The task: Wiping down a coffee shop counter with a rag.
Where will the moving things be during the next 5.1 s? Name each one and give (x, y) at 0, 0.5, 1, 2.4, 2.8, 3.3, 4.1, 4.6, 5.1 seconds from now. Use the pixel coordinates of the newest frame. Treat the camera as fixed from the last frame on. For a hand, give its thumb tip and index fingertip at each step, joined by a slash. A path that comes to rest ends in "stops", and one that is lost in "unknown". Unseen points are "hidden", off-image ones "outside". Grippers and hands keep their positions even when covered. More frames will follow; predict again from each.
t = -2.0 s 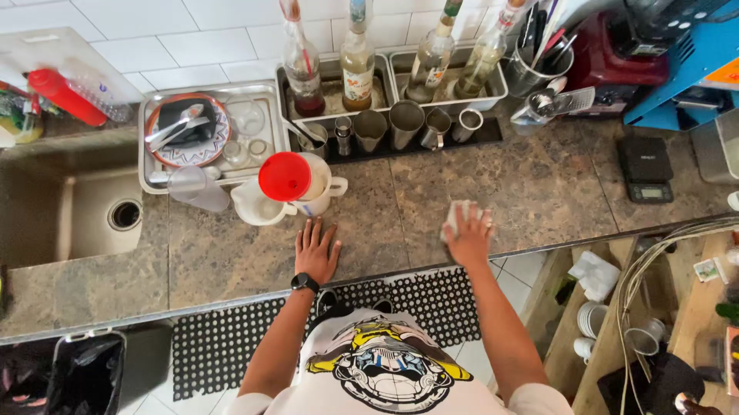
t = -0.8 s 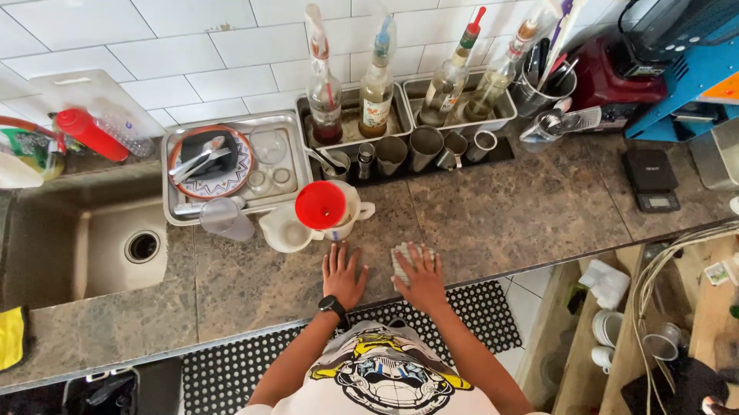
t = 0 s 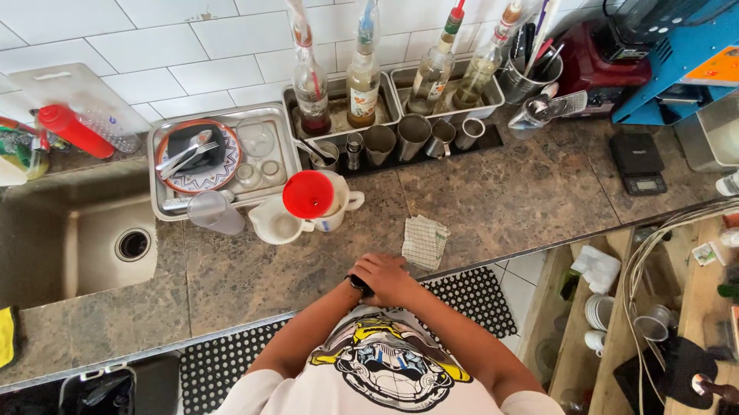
checkered rag: (425, 241) (428, 233) (448, 236) (480, 210) (457, 233) (417, 235) (456, 228) (422, 241) (435, 217)
left hand: (387, 266)/(380, 260) (384, 246)/(383, 236) (389, 243)/(391, 235) (388, 245)/(388, 221) (387, 247)/(388, 222) (387, 244)/(388, 219) (386, 242)/(388, 219) stops
right hand: (361, 302)/(351, 269) (409, 245)/(417, 221) (429, 249)/(436, 225) (461, 215)/(469, 198) (441, 247)/(443, 225) (402, 245)/(402, 225) (439, 235)/(444, 215) (403, 254)/(405, 231) (416, 227)/(422, 206)

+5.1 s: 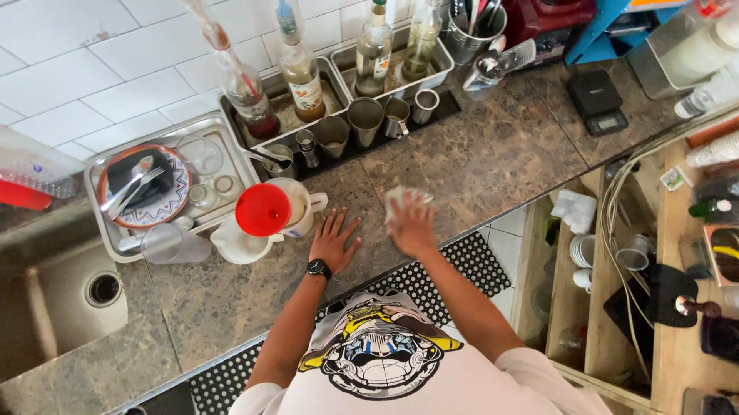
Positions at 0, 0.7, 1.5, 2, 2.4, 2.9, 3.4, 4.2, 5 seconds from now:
checkered rag: (406, 205) (369, 188) (403, 189) (521, 161) (418, 223) (505, 175) (508, 170) (464, 171) (461, 155)
right hand: (390, 220)/(391, 197) (358, 207)/(350, 187) (386, 204)/(388, 181) (500, 166)/(510, 151) (407, 244)/(402, 222) (482, 181)/(493, 161) (484, 178)/(493, 158) (451, 180)/(456, 160) (441, 162)/(446, 145)

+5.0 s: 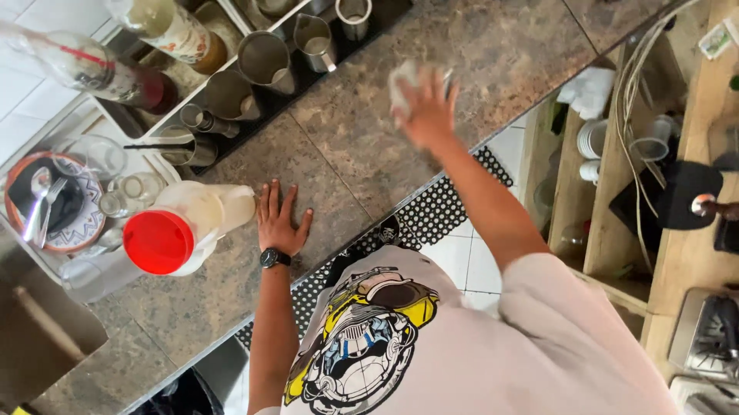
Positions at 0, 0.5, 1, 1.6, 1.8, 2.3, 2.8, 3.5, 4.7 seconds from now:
checkered rag: (418, 88) (383, 138) (410, 136) (438, 110) (427, 124) (453, 112) (363, 200) (352, 197) (382, 118)
left hand: (309, 211)/(293, 186) (310, 211)/(295, 186) (309, 209)/(294, 184) (308, 213)/(293, 187) (307, 211)/(292, 186) (307, 209)/(292, 185) (308, 216)/(294, 191) (304, 216)/(291, 191) (293, 213)/(287, 191)
right hand: (390, 104)/(398, 74) (367, 159)/(363, 126) (386, 159)/(388, 130) (417, 124)/(423, 94) (405, 135)/(409, 107) (430, 127)/(436, 99) (349, 222)/(340, 195) (335, 216)/(329, 188) (355, 125)/(372, 99)

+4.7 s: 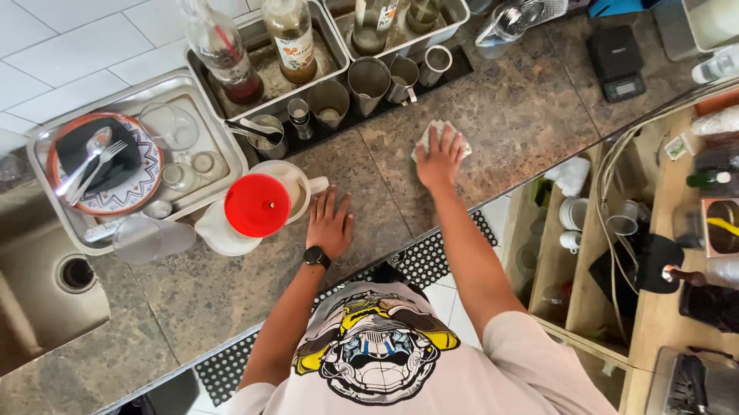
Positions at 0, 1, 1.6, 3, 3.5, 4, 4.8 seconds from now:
checkered rag: (440, 144) (416, 178) (388, 212) (397, 225) (395, 202) (438, 173) (391, 210)
right hand: (416, 146)/(432, 127) (394, 190)/(394, 164) (370, 235)/(369, 207) (376, 249)/(377, 220) (373, 218)/(375, 191) (413, 179)/(425, 156) (371, 235)/(374, 206)

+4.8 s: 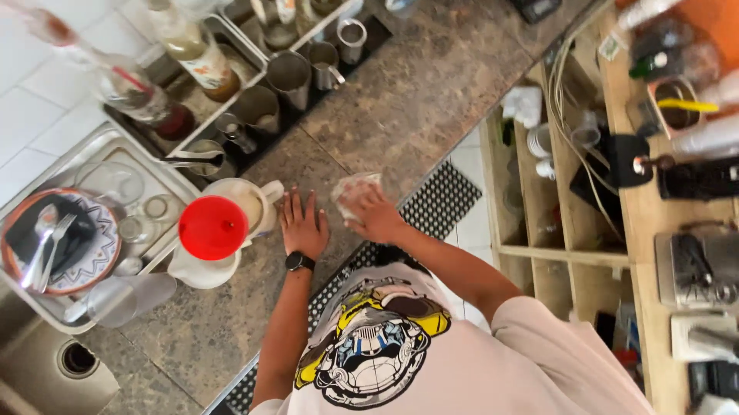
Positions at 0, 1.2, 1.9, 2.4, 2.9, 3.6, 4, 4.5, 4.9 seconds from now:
checkered rag: (357, 195) (478, 61) (471, 25) (473, 70) (409, 137) (429, 110) (372, 186) (390, 167) (344, 195)
plastic pitcher with red funnel: (226, 219) (226, 219) (226, 219) (226, 219) (226, 219) (243, 206) (284, 157) (293, 129) (293, 129)
left hand: (322, 211)/(313, 192) (380, 159)/(355, 141) (382, 156)/(361, 139) (384, 158)/(362, 142) (369, 167)/(355, 156) (279, 221)/(236, 235) (315, 181)/(279, 179) (325, 190)/(290, 161) (253, 259)/(186, 275)
right hand: (345, 225)/(338, 196) (452, 70)/(461, 50) (448, 37)/(457, 16) (456, 91)/(454, 60) (404, 168)/(387, 145) (413, 129)/(413, 99) (362, 215)/(352, 188) (375, 187)/(378, 158) (331, 222)/(327, 190)

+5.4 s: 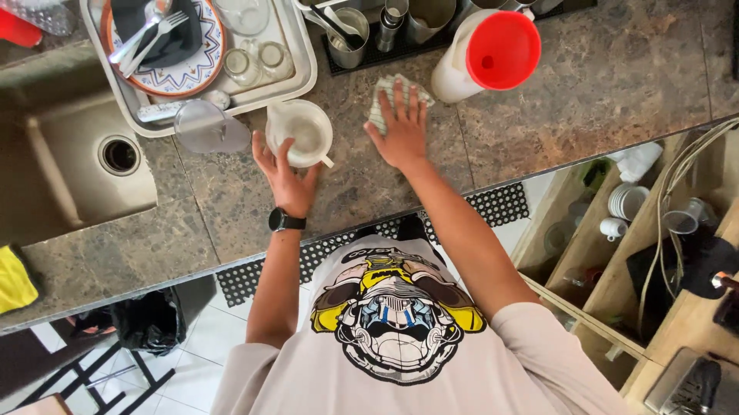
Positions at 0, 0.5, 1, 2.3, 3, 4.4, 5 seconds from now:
checkered rag: (400, 105) (447, 119) (480, 127) (510, 127) (510, 127) (533, 107) (528, 109)
plastic pitcher with red funnel: (486, 54) (486, 54) (486, 54) (608, 11) (631, 35) (607, 30) (607, 30)
small white measuring jug: (299, 131) (367, 103) (433, 79) (487, 72) stops
left hand: (323, 158)/(294, 140) (377, 134)/(355, 101) (438, 115)/(429, 75) (409, 155)/(397, 127) (409, 155)/(399, 128) (496, 13)/outside (528, 58)/(527, 29)
right hand: (366, 121)/(380, 88) (415, 134)/(428, 104) (446, 136)/(465, 109) (502, 77)/(564, 31) (523, 69)/(600, 49) (504, 125)/(519, 102) (500, 126)/(515, 102)

